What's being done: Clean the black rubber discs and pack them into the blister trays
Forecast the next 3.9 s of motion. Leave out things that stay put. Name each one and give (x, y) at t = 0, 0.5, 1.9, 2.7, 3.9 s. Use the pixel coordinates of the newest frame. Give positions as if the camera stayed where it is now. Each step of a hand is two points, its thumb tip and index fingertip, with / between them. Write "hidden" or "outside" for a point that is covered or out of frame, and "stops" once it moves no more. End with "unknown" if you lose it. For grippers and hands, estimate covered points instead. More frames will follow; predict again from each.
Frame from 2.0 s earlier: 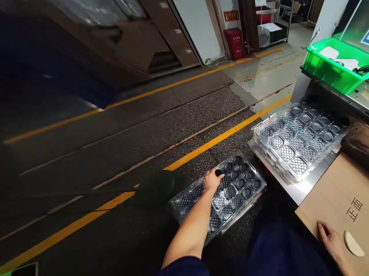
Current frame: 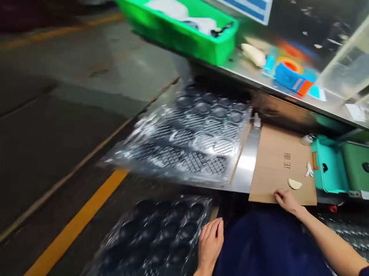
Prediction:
half-round cream sponge: (295, 184) (297, 185) (293, 185) (286, 181) (286, 174)
black rubber disc: (366, 167) (366, 167) (291, 182) (285, 185) (286, 177)
right hand: (277, 194)/(275, 196) (298, 194)/(298, 185) (293, 193)/(293, 181) (289, 184)/(286, 176) (288, 177)/(286, 172)

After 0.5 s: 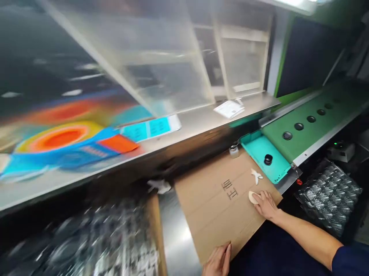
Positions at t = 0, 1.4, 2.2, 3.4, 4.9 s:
half-round cream sponge: (253, 197) (235, 218) (229, 218) (226, 209) (254, 197)
black rubber disc: (287, 136) (228, 221) (227, 228) (223, 217) (253, 226)
right hand: (257, 206)/(253, 197) (239, 227)/(230, 216) (233, 219)/(226, 213) (228, 212)/(225, 207) (277, 191)/(276, 195)

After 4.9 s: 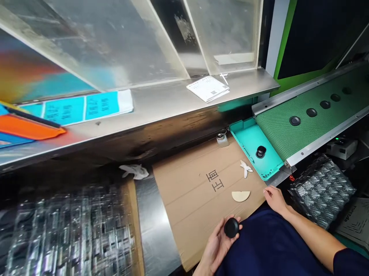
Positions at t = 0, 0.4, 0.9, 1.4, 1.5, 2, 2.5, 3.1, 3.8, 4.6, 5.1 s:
small white cloth: (246, 168) (240, 188) (231, 224) (237, 216) (236, 216) (238, 216) (235, 215) (236, 210) (248, 190) (247, 181) (247, 183)
black rubber disc: (231, 228) (226, 227) (227, 229) (232, 227) (233, 227) (233, 228) (235, 228) (229, 224) (216, 216) (192, 214) (198, 195)
left hand: (228, 219)/(233, 217) (221, 218)/(233, 213) (216, 225)/(229, 222) (224, 219)/(235, 222) (225, 218)/(235, 223) (227, 217)/(234, 228) (228, 216)/(235, 224) (223, 216)/(231, 218) (204, 214)/(215, 208) (202, 213)/(172, 215) (188, 193)/(196, 194)
right hand: (265, 190)/(263, 194) (240, 168)/(240, 162) (221, 221)/(221, 220) (233, 219)/(234, 222) (233, 219)/(235, 223) (235, 220)/(236, 222) (235, 219)/(237, 221) (234, 212)/(235, 215) (242, 190)/(244, 192) (247, 183)/(245, 177) (248, 183)/(245, 179)

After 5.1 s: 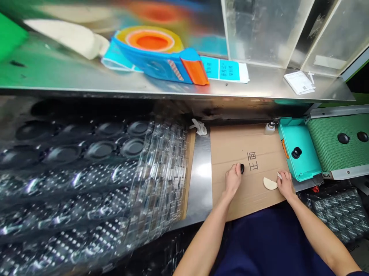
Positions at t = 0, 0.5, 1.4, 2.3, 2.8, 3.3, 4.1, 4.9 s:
half-round cream sponge: (270, 184) (270, 184) (270, 184) (247, 180) (257, 178) (266, 181) (258, 189) (261, 180)
black rubber disc: (242, 169) (240, 158) (239, 143) stops
black rubber disc: (297, 153) (297, 153) (278, 154) (242, 190) (248, 184) (254, 185) (251, 193) (253, 182)
left hand: (239, 164)/(242, 167) (258, 142)/(251, 135) (286, 147)/(289, 150) (242, 184)/(249, 178) (251, 179)/(258, 179) (255, 180)/(261, 177) (254, 181)/(260, 179) (252, 176)/(257, 174)
right hand: (280, 177)/(278, 172) (280, 184)/(279, 175) (281, 180)/(279, 172) (249, 193)/(243, 186) (259, 195)/(253, 186) (262, 187)/(266, 172) (260, 184)/(257, 176) (262, 181)/(262, 177)

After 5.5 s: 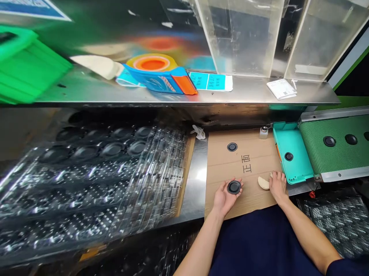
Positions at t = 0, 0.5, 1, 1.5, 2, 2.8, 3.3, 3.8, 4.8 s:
small white cloth: (264, 186) (252, 190) (248, 201) (258, 198) (275, 183) stops
black rubber disc: (234, 187) (238, 202) (244, 209) (243, 207) (228, 177) (228, 181) (228, 180) (231, 179) (231, 179)
left hand: (228, 182)/(234, 179) (235, 194)/(245, 196) (240, 196)/(251, 207) (239, 195)/(250, 199) (234, 176)/(232, 177) (233, 185)/(221, 173) (233, 184)/(220, 170) (235, 183)/(227, 172) (235, 183)/(229, 172)
right hand: (272, 178)/(271, 175) (253, 190)/(250, 192) (247, 201)/(246, 205) (255, 199)/(254, 201) (262, 185)/(261, 177) (260, 188)/(260, 179) stops

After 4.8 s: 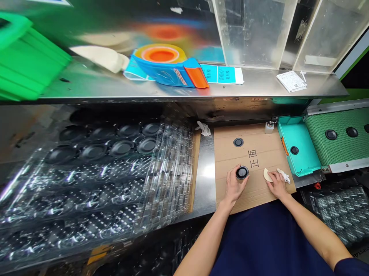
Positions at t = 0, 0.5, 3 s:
half-round cream sponge: (268, 176) (267, 176) (224, 203)
black rubber disc: (242, 172) (236, 178) (231, 178)
black rubber disc: (331, 134) (331, 134) (226, 199)
left hand: (247, 176)/(240, 165) (237, 173)/(235, 171) (221, 195)/(227, 189)
right hand: (268, 181)/(268, 172) (267, 183)/(267, 174) (226, 205)/(222, 199)

